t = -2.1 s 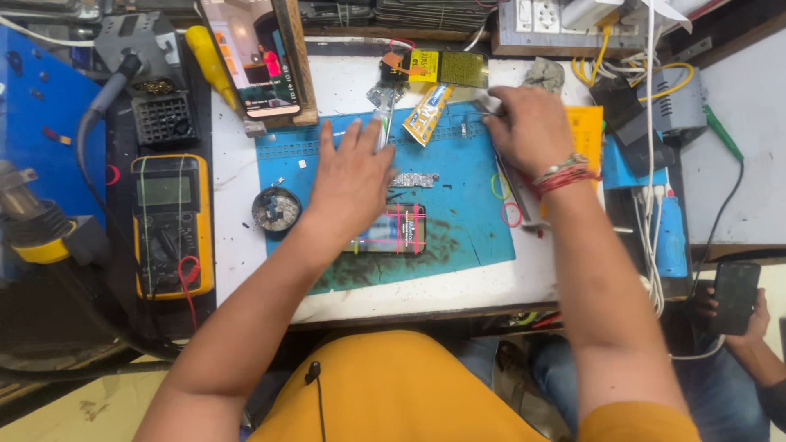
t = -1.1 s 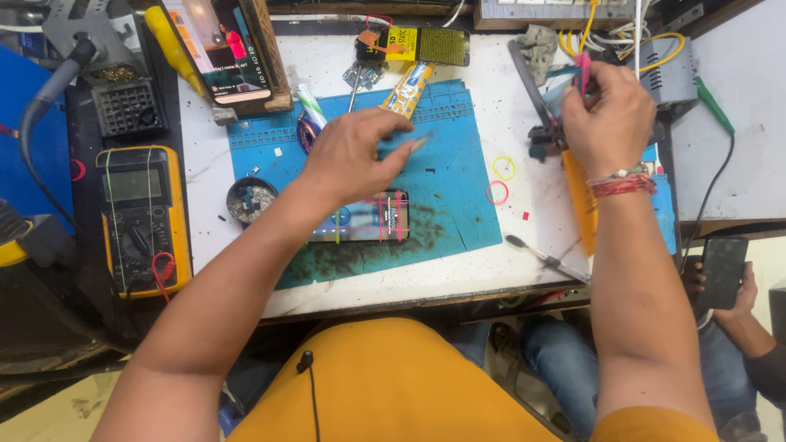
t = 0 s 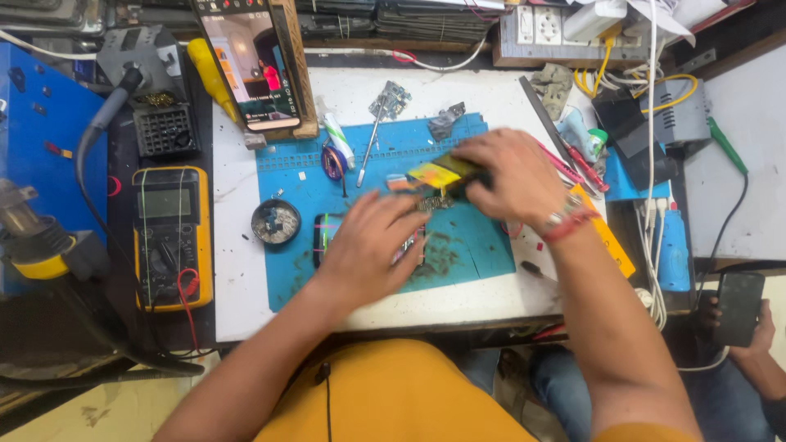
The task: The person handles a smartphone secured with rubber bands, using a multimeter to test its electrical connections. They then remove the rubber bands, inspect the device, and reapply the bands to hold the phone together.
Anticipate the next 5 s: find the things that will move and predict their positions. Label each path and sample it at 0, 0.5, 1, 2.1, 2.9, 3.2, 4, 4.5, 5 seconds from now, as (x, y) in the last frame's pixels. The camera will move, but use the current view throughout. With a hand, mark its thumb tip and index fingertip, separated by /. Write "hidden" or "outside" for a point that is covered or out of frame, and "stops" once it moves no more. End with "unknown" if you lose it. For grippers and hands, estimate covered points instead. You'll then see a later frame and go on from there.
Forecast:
wooden stand with lit phone: (255, 69) (255, 69) (255, 69) (255, 69) (293, 84) (516, 28) (347, 66) (258, 122) (258, 122)
yellow squeeze bottle: (211, 74) (211, 74) (211, 74) (211, 74) (211, 74) (211, 74) (136, 146) (234, 311) (409, 75)
yellow and black ESD packet: (445, 173) (416, 162) stops
orange glue tube: (443, 176) (433, 224) stops
crumpled grey rag: (551, 83) (563, 74) (564, 96) stops
left hand: (416, 247)/(420, 219) (346, 345)/(344, 313) (342, 345)/(349, 301) (323, 360)/(347, 325) (310, 380)/(332, 347) (281, 359)/(279, 340) (137, 179)/(122, 161) (221, 323)/(208, 310) (318, 322)/(286, 293)
right hand: (474, 185)/(460, 156) (593, 76)/(593, 78) (495, 126)/(501, 99) (443, 129)/(475, 84) (311, 66)/(316, 56) (546, 15)/outside (360, 40)/(357, 24) (260, 106)/(265, 40) (392, 89)/(401, 59)

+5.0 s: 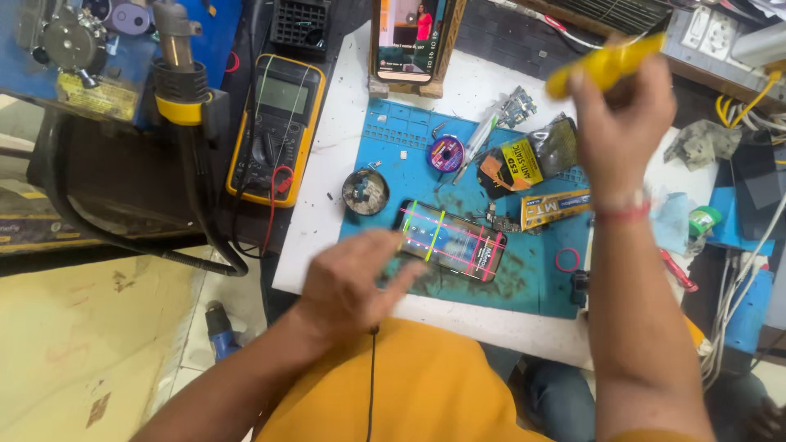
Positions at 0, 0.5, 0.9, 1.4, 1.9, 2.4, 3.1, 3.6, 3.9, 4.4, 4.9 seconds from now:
blue-grey smartphone: (450, 241) (450, 241) (450, 241) (547, 246) (608, 249) (588, 252) (482, 251) (452, 255) (446, 241) (453, 237) (461, 253)
yellow squeeze bottle: (607, 65) (544, 32) (547, 38) hidden hidden hidden hidden hidden hidden hidden hidden
round metal tin: (365, 192) (323, 139) (373, 139) (366, 113) stops
purple wire spool: (446, 153) (446, 153) (446, 153) (446, 153) (446, 153) (467, 143) (469, 150) (441, 159) stops
yellow and black ESD packet: (528, 157) (528, 157) (528, 157) (528, 157) (528, 157) (528, 157) (528, 157) (528, 157) (533, 164) (660, 116) (660, 116)
green rubber band: (409, 225) (409, 225) (409, 225) (510, 212) (620, 198) (598, 201) (467, 206) (434, 214) (404, 205) (414, 218) (425, 225)
yellow-green rubber band: (435, 236) (435, 236) (435, 236) (520, 236) (610, 237) (591, 239) (476, 242) (444, 249) (429, 233) (442, 234) (450, 249)
pink rubber band: (476, 249) (476, 249) (476, 249) (537, 269) (597, 289) (580, 292) (489, 289) (472, 287) (472, 260) (484, 247) (490, 271)
pink rubber band: (493, 255) (493, 255) (493, 255) (543, 283) (592, 310) (577, 313) (496, 309) (485, 301) (491, 268) (500, 252) (511, 276)
left hand: (420, 265)/(403, 226) (325, 141)/(319, 101) (392, 155)/(373, 106) (408, 212)/(396, 174) (422, 228)/(401, 160) (475, 154)/(474, 130) (473, 177)/(468, 154) (439, 225)/(441, 235) (419, 222)/(424, 220) (429, 237)/(432, 226) (443, 240)/(449, 241)
right hand: (577, 74)/(603, 46) (543, 49)/(587, 13) (535, 152)/(561, 124) (535, 255)/(543, 218) (666, 263)/(587, 234) (645, 263)/(573, 236) (524, 261)/(475, 250) (534, 212)/(534, 195) (541, 186)/(536, 132) (571, 170)/(585, 148) (494, 261)/(498, 242)

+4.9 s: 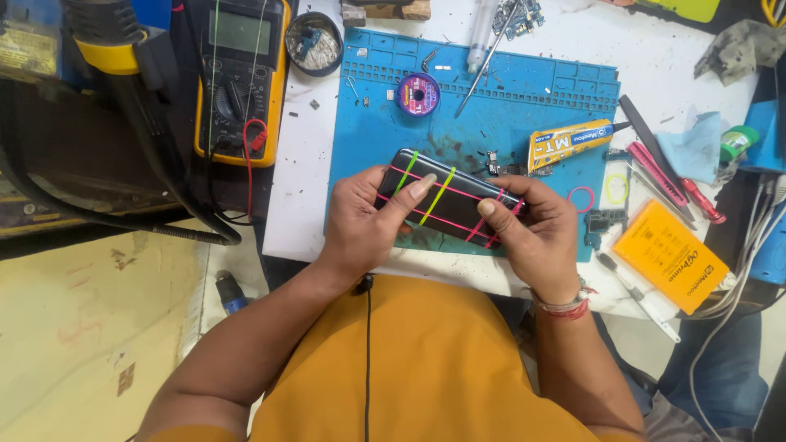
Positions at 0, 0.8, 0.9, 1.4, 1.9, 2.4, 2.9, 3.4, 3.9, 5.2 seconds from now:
blue-grey smartphone: (450, 200) (456, 205) (456, 206) (462, 212) (470, 213) (472, 103) (471, 70) (473, 76) (459, 55) (487, 113)
green rubber band: (407, 172) (405, 187) (408, 186) (415, 191) (408, 234) (487, 166) (500, 133) (492, 150) (514, 154) hidden
yellow-green rubber band: (437, 196) (441, 204) (443, 204) (448, 209) (447, 222) (483, 122) (489, 85) (489, 102) (478, 81) hidden
pink rubber band: (483, 217) (490, 219) (490, 219) (495, 222) (509, 206) (469, 62) (458, 31) (472, 41) (453, 16) (491, 81)
pink rubber band: (506, 221) (519, 210) (519, 209) (523, 207) (534, 179) (465, 37) (445, 9) (469, 12) outside (487, 56)
left hand: (424, 186)/(432, 187) (436, 199)/(437, 192) (436, 197)/(440, 192) (428, 205)/(438, 203) (452, 166)/(484, 217) (419, 68)/(510, 71) (419, 45)/(499, 35) (438, 51)/(500, 50) (425, 33)/(478, 13) (454, 67)/(513, 91)
right hand: (485, 206)/(489, 184) (490, 206)/(495, 184) (490, 206)/(496, 183) (495, 207)/(501, 187) (497, 198)/(501, 166) (555, 130)/(527, 139) (566, 100)/(549, 116) (504, 128)/(508, 157) (579, 144)/(550, 163) (470, 167)/(511, 192)

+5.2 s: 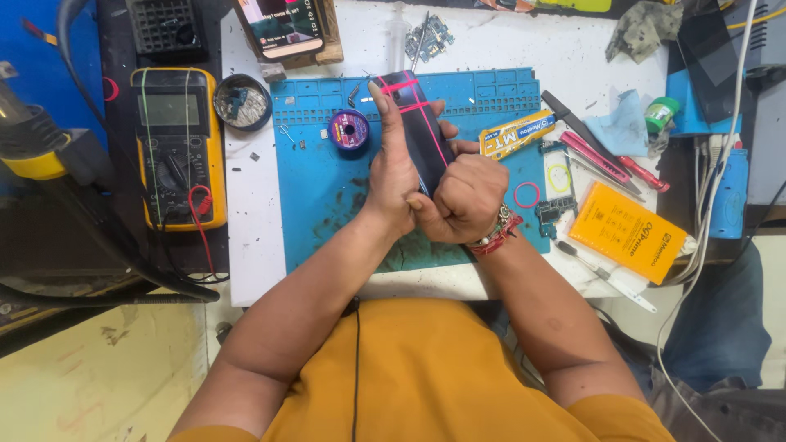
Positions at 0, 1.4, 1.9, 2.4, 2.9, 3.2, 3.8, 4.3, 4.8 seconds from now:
blue-grey smartphone: (418, 135) (431, 190) (421, 207) (419, 218) (410, 226) (407, 186) (370, 150) (368, 169) (355, 174)
pink rubber band: (411, 107) (440, 153) (453, 149) (442, 161) (471, 180) (475, 138) (485, 26) stops
pink rubber band: (399, 86) (445, 132) (429, 151) (435, 156) (431, 129) (428, 114) (423, 85) stops
left hand: (371, 102)/(440, 108) (457, 192)/(479, 181) (445, 209)/(461, 199) (437, 219)/(465, 215) (429, 221)/(461, 223) (420, 163)/(454, 174) (334, 122)/(381, 105) (313, 130)/(385, 129) (311, 154)/(376, 126)
right hand: (406, 196)/(454, 209) (474, 87)/(512, 131) (471, 29)/(496, 68) (395, 111)/(411, 156) (411, 139)/(420, 148) (435, 51)/(464, 85) (420, 216)/(424, 185) (424, 224)/(437, 213) (394, 237)/(425, 204)

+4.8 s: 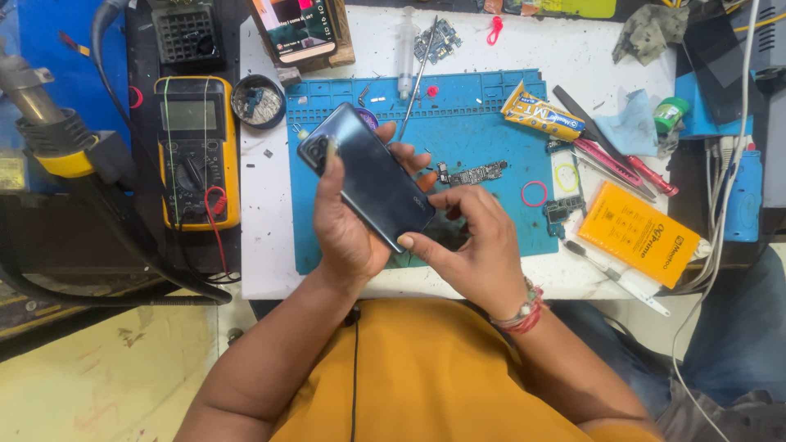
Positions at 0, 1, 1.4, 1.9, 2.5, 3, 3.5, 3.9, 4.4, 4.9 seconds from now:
blue-grey smartphone: (366, 178) (360, 203) (359, 201) (361, 192) (372, 196) (380, 197) (382, 200) (372, 188) (371, 180) (364, 174)
left hand: (323, 159)/(386, 131) (289, 227)/(378, 169) (280, 203)/(385, 174) (278, 180)/(381, 151) (292, 152)/(384, 146) (297, 151)/(382, 152) (295, 153)/(383, 150) (311, 159)/(380, 133) (383, 206)/(366, 124) (392, 202)/(356, 128)
right hand: (406, 239)/(435, 206) (409, 221)/(416, 210) (404, 230)/(426, 229) (422, 219)/(432, 215) (410, 212)/(406, 192) (425, 179)/(418, 166) (435, 175)/(429, 165) (458, 179)/(453, 165) (470, 183)/(472, 160) (406, 264)/(425, 191)

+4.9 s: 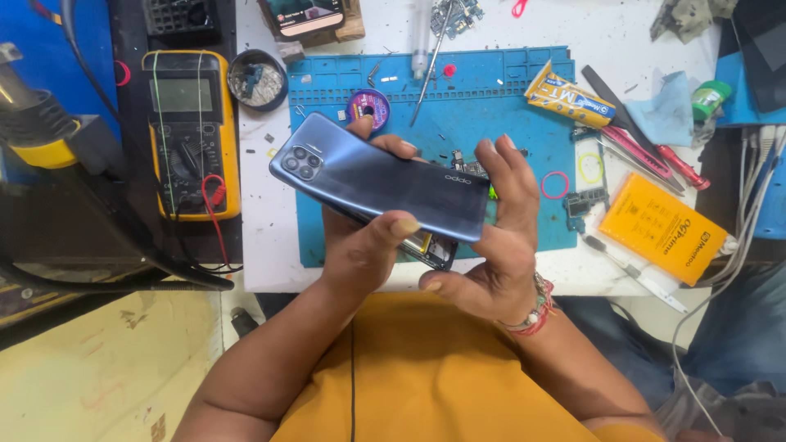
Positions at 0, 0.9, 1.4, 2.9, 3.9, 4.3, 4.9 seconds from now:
blue-grey smartphone: (378, 184) (382, 189) (385, 212) (424, 238) (387, 234) (389, 248) (398, 242)
pink rubber band: (555, 184) (555, 184) (555, 184) (555, 184) (530, 188) (434, 196) (508, 207)
left hand: (410, 221)/(370, 130) (405, 197)/(376, 133) (356, 168)/(411, 159) (416, 252)/(428, 220) (389, 216)/(394, 194) (392, 231)/(408, 203) (405, 222)/(423, 205)
right hand: (421, 284)/(444, 202) (439, 283)/(478, 217) (422, 264)/(424, 238) (453, 250)/(458, 222) (541, 185)/(549, 177) (468, 201)/(454, 178) (482, 264)/(492, 112)

